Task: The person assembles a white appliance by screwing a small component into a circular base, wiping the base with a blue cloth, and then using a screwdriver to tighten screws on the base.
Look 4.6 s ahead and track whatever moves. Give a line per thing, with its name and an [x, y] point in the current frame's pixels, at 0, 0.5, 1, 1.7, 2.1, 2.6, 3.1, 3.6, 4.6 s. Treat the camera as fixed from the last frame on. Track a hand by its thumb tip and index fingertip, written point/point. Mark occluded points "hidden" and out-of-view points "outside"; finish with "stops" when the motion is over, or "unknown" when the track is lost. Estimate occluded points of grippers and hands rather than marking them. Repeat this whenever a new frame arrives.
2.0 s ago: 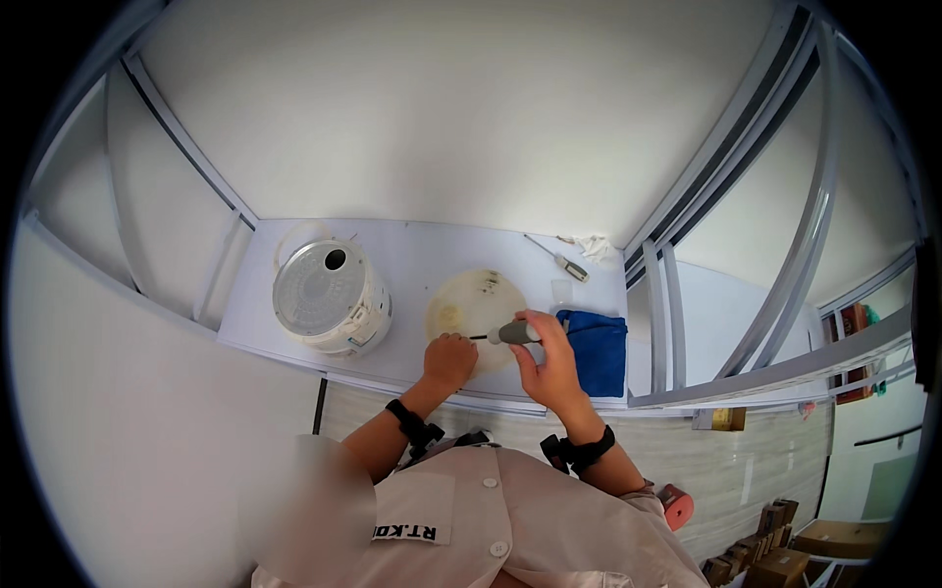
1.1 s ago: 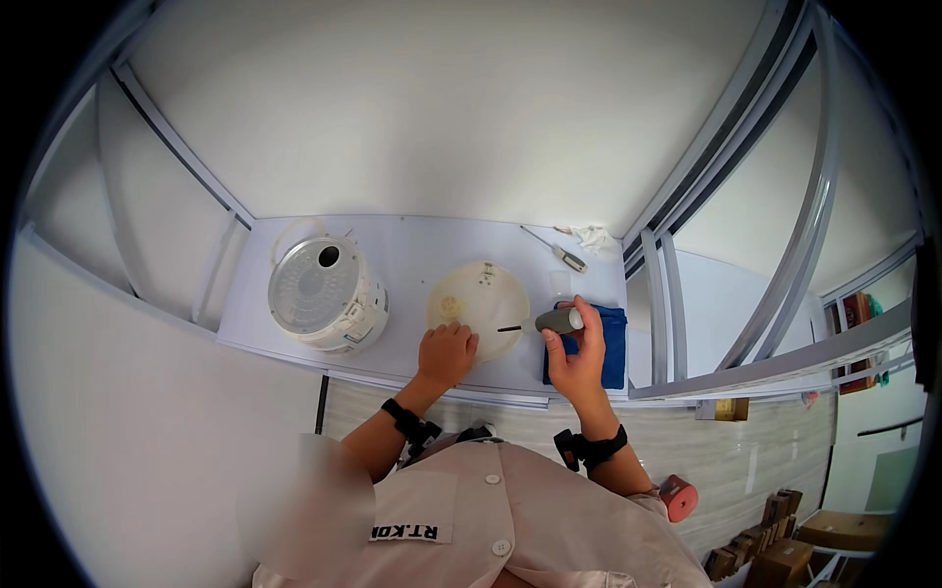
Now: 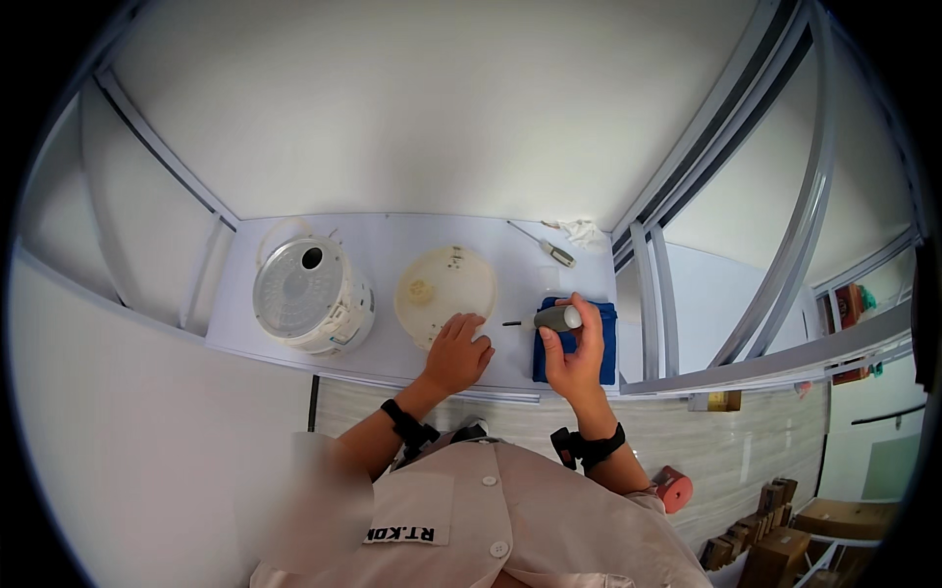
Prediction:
grey-handled screwdriver with white cap: [551, 319] [588, 330] [586, 341] [556, 325] [494, 322] [478, 322] [477, 316] stops
round cream plastic appliance base: [446, 295] [450, 299] [450, 299] [447, 296] [452, 299] [462, 299] stops
left hand: [487, 350]/[484, 344] [520, 361]/[521, 356] [510, 344]/[509, 343] [462, 336]/[457, 329] [440, 340]/[432, 329] [449, 341]/[444, 328] [453, 339]/[451, 326] [454, 338]/[450, 325] [455, 332]/[453, 323]
right hand: [542, 329]/[569, 294] [580, 339]/[611, 309] [578, 350]/[606, 319] [547, 335]/[572, 302] [491, 335]/[507, 304] [477, 332]/[486, 303] [474, 328]/[485, 300] [473, 327]/[480, 298] [476, 326]/[489, 296]

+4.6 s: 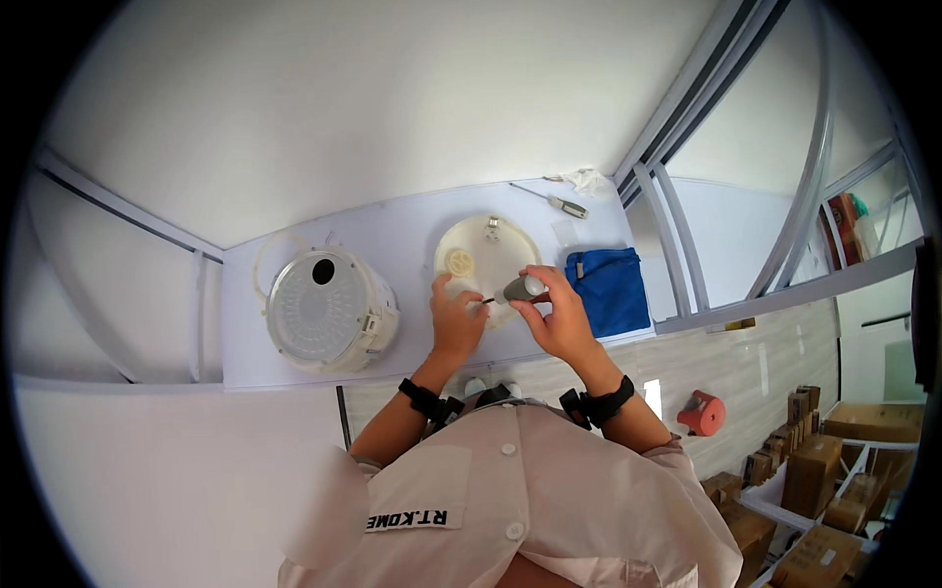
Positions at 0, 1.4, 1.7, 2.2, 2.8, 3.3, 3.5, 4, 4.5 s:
grey-handled screwdriver with white cap: [518, 290] [522, 297] [515, 299] [498, 307] [495, 306] [494, 307] [486, 310] [477, 309] [475, 306]
right hand: [516, 302]/[524, 269] [509, 306]/[532, 279] [509, 312]/[519, 281] [501, 321]/[491, 291] [493, 322]/[485, 275] [494, 322]/[484, 287] [488, 325]/[478, 291] [482, 316]/[464, 286] [475, 311]/[462, 280]

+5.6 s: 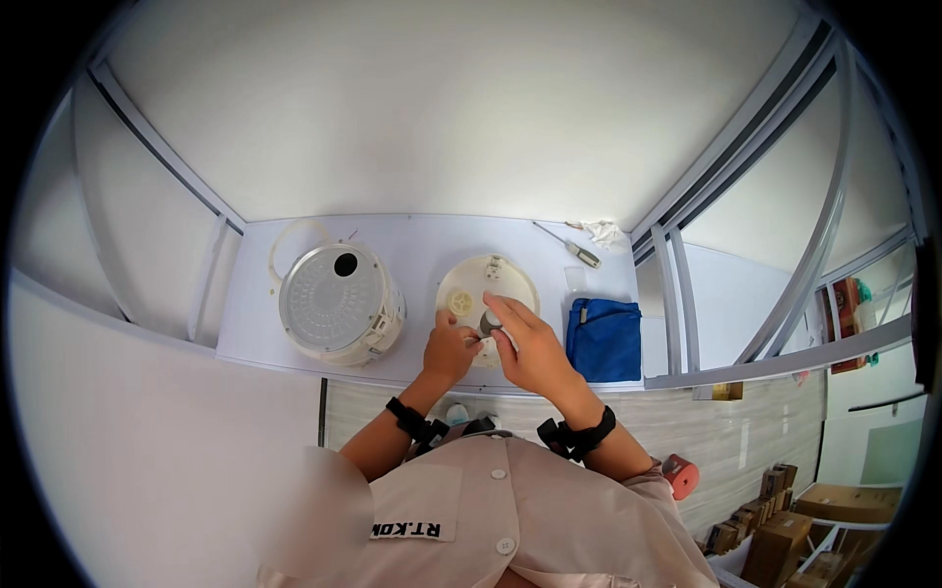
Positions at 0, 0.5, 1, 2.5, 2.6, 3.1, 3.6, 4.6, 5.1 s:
grey-handled screwdriver with white cap: [487, 323] [485, 329] [480, 329] [470, 328] [477, 322] [506, 307] [604, 319] [620, 341] [618, 343]
left hand: [479, 344]/[474, 339] [478, 344]/[473, 338] [478, 344]/[473, 339] [479, 344]/[477, 332] [479, 343]/[476, 334] [485, 332]/[477, 328] [536, 348]/[531, 344] [539, 346]/[540, 345] [538, 340]/[540, 338]
right hand: [481, 337]/[480, 300] [482, 340]/[478, 304] [483, 336]/[473, 304] [475, 346]/[459, 312] [479, 338]/[469, 301] [503, 321]/[508, 278] [594, 328]/[627, 290] [608, 348]/[635, 316] [605, 350]/[633, 318]

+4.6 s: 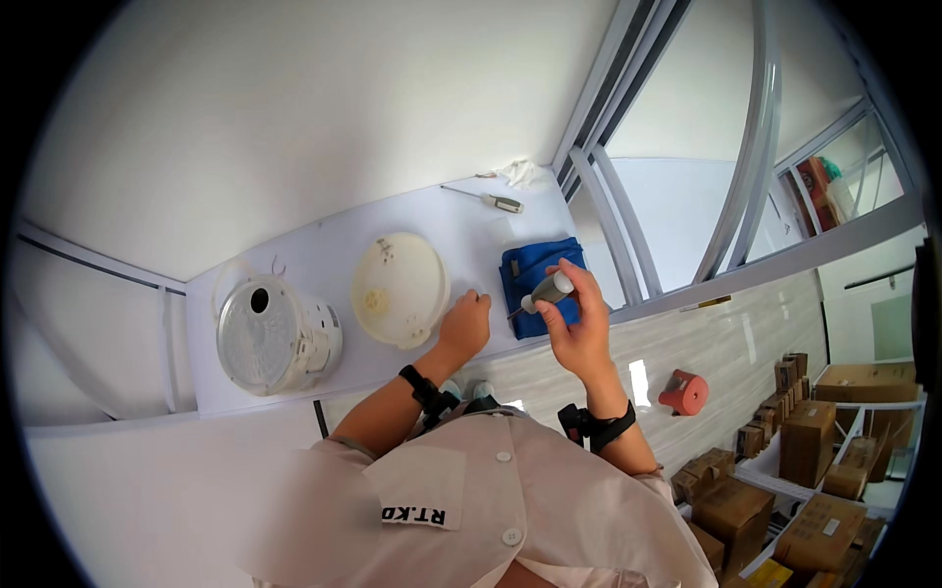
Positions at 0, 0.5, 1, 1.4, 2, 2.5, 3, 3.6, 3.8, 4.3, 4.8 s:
grey-handled screwdriver with white cap: [548, 293] [546, 295] [535, 295] [501, 293] [462, 293] [453, 291] [461, 283] [450, 281] [445, 282] [435, 283] [436, 281]
left hand: [484, 310]/[485, 309] [481, 305]/[483, 302] [481, 309]/[486, 300] [442, 308]/[444, 295] [422, 331]/[422, 321] [425, 333]/[417, 325] [417, 343]/[420, 328] [422, 339]/[416, 328] [431, 328]/[413, 313] [439, 329]/[422, 303] [435, 329]/[421, 303]
right hand: [538, 303]/[556, 262] [536, 305]/[554, 264] [527, 306]/[544, 264] [494, 307]/[504, 263] [458, 308]/[457, 264] [450, 304]/[449, 259] [456, 299]/[457, 254] [448, 296]/[451, 249] [442, 295]/[446, 254] [431, 297]/[434, 262] [432, 295]/[437, 259]

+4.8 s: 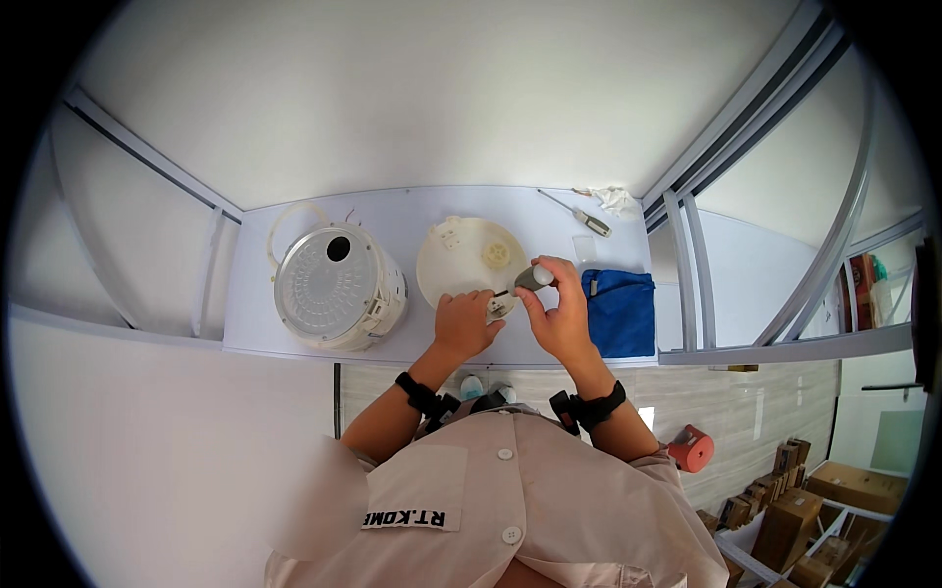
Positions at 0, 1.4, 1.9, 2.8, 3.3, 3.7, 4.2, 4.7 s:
grey-handled screwdriver with white cap: [528, 279] [517, 282] stops
right hand: [519, 292]/[536, 259] [503, 285]/[518, 253] [507, 286]/[510, 247] [505, 294]/[510, 259] [503, 294]/[503, 263] [509, 288]/[509, 253] [509, 290]/[505, 259] [511, 291]/[505, 261]

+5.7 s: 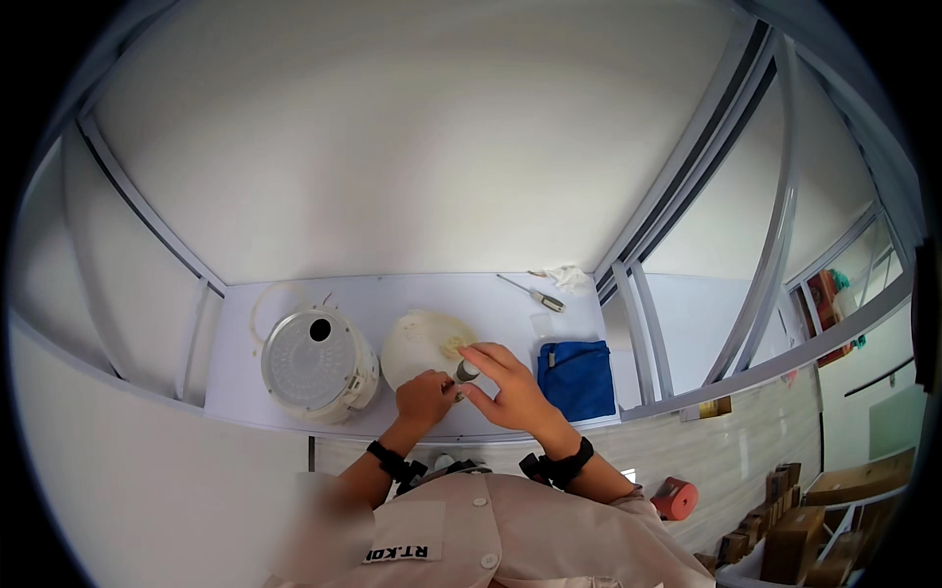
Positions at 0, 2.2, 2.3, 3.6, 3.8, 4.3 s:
grey-handled screwdriver with white cap: [467, 370] [472, 364] [473, 361] [601, 381] [604, 387] [591, 383]
left hand: [459, 389]/[447, 391] [455, 394]/[448, 389] [454, 394]/[447, 389] [519, 400]/[518, 397] [513, 395]/[517, 394] [517, 392]/[521, 390]
right hand: [469, 384]/[461, 351] [466, 379]/[473, 326] [467, 378]/[476, 325] [591, 385]/[626, 352] [593, 390]/[626, 359] [580, 388]/[610, 358]

